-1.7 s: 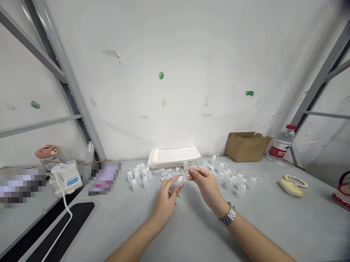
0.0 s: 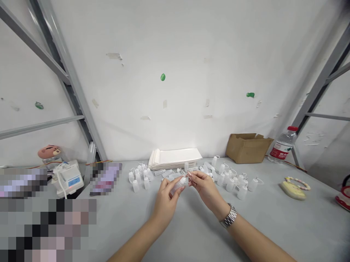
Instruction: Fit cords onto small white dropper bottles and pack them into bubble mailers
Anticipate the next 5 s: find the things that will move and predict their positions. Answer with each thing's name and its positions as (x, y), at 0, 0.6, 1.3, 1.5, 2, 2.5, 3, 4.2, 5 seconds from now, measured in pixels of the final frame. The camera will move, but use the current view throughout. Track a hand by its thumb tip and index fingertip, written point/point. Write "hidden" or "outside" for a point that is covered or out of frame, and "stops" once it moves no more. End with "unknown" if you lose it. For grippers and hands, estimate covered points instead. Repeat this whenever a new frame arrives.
right hand: (190, 174)/(188, 176) (190, 174)/(188, 176) (190, 179)/(187, 181) (191, 179)/(187, 182) (189, 181)/(186, 185) (190, 172)/(189, 178) (188, 174)/(189, 181) stops

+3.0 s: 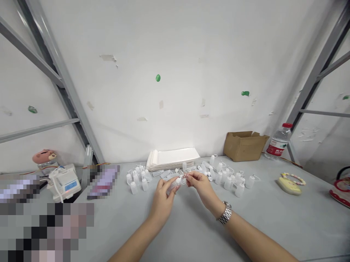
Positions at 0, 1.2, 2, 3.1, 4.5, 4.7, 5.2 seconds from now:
left hand: (177, 185)/(178, 178) (176, 184)/(178, 176) (175, 186)/(179, 177) (177, 193)/(180, 177) stops

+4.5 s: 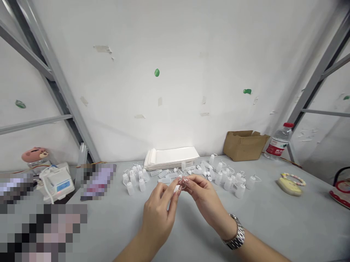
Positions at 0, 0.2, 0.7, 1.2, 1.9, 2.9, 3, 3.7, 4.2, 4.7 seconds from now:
small white dropper bottle with corded cap: (174, 191) (173, 191) (174, 191) (174, 190) (176, 189) (151, 177) stops
small translucent white dropper bottle: hidden hidden hidden hidden hidden hidden hidden (167, 182) (168, 185) (177, 184)
left hand: (176, 193)/(180, 179) (176, 193)/(179, 182) (176, 192)/(180, 183) (176, 191)/(180, 180) (179, 190)/(181, 178) (181, 199)/(183, 198) (179, 197)/(182, 196) (162, 188)/(167, 179) (166, 187)/(168, 185) (180, 188)/(178, 181)
right hand: (187, 179)/(183, 182) (186, 180)/(182, 183) (184, 181)/(182, 184) (185, 178)/(180, 182) (183, 180)/(181, 183) (151, 167)/(151, 168) (154, 164)/(154, 164) (186, 175)/(179, 171) (188, 176)/(186, 178) (189, 169)/(193, 173)

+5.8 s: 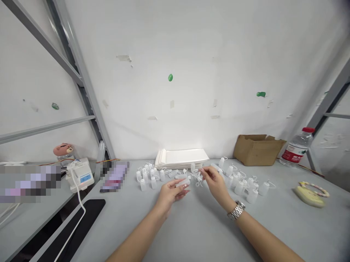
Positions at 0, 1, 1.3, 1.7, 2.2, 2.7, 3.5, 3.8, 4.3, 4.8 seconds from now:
small translucent white dropper bottle: (183, 183) (182, 182) (184, 183) (186, 184) (186, 185) (184, 183) (188, 187) (188, 186) (181, 181) (172, 180)
small dropper tip: (201, 171) (190, 179) (189, 178) (188, 179) (188, 179) (187, 178) (188, 181) (190, 181) (183, 175) (175, 175)
left hand: (188, 184)/(185, 180) (188, 183)/(186, 175) (190, 184)/(186, 175) (191, 185)/(188, 177) (192, 186)/(189, 177) (186, 181)/(186, 177) (192, 188)/(181, 173) (191, 186)/(181, 172) (183, 179)/(181, 174) (175, 175)/(173, 174)
right hand: (201, 170)/(200, 173) (192, 180)/(191, 180) (192, 180)/(191, 178) (192, 181)/(190, 181) (193, 180)/(188, 180) (194, 180)/(190, 179) (190, 182)/(187, 182) (190, 184)/(187, 183) (202, 169)/(196, 170) (204, 178)/(198, 178)

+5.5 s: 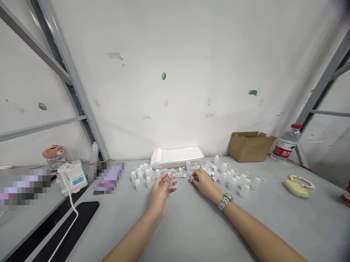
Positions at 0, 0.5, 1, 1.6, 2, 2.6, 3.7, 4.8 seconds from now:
small translucent white dropper bottle: (168, 179) (170, 178) (182, 184) (181, 188) (182, 186) (180, 186) (179, 185) (178, 184)
white bottle cap with cord: (191, 178) (196, 169) (189, 180) (188, 188) (188, 185) (186, 184) (185, 181) (182, 178)
left hand: (171, 175)/(170, 174) (174, 176)/(172, 174) (185, 186)/(186, 178) (184, 191)/(184, 180) (185, 189)/(184, 179) (180, 189)/(184, 177) (178, 188)/(186, 178) (185, 186)/(180, 176)
right hand: (193, 178)/(192, 178) (197, 165)/(199, 169) (189, 181)/(188, 179) (189, 187)/(189, 189) (188, 180)/(189, 186) (187, 181)/(191, 189) (186, 178)/(189, 186) (190, 177)/(186, 174)

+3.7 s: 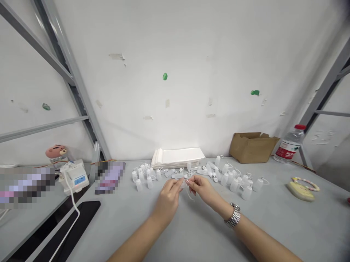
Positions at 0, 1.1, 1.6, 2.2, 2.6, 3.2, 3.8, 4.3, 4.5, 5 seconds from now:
small translucent white dropper bottle: (180, 186) (178, 184) (176, 182) (176, 183) (175, 181) (182, 191) stops
left hand: (179, 188)/(187, 179) (185, 187)/(181, 177) (173, 182)/(181, 173) (170, 185)/(184, 177) (170, 183)/(181, 175) (185, 190)/(187, 181) stops
right hand: (186, 179)/(190, 187) (191, 178)/(187, 175) (191, 178)/(186, 177) (190, 182)/(185, 182) (194, 173)/(190, 177) (193, 173)/(195, 185) (192, 174)/(193, 186) (193, 174)/(191, 183) (193, 174)/(192, 184) (193, 175)/(193, 186)

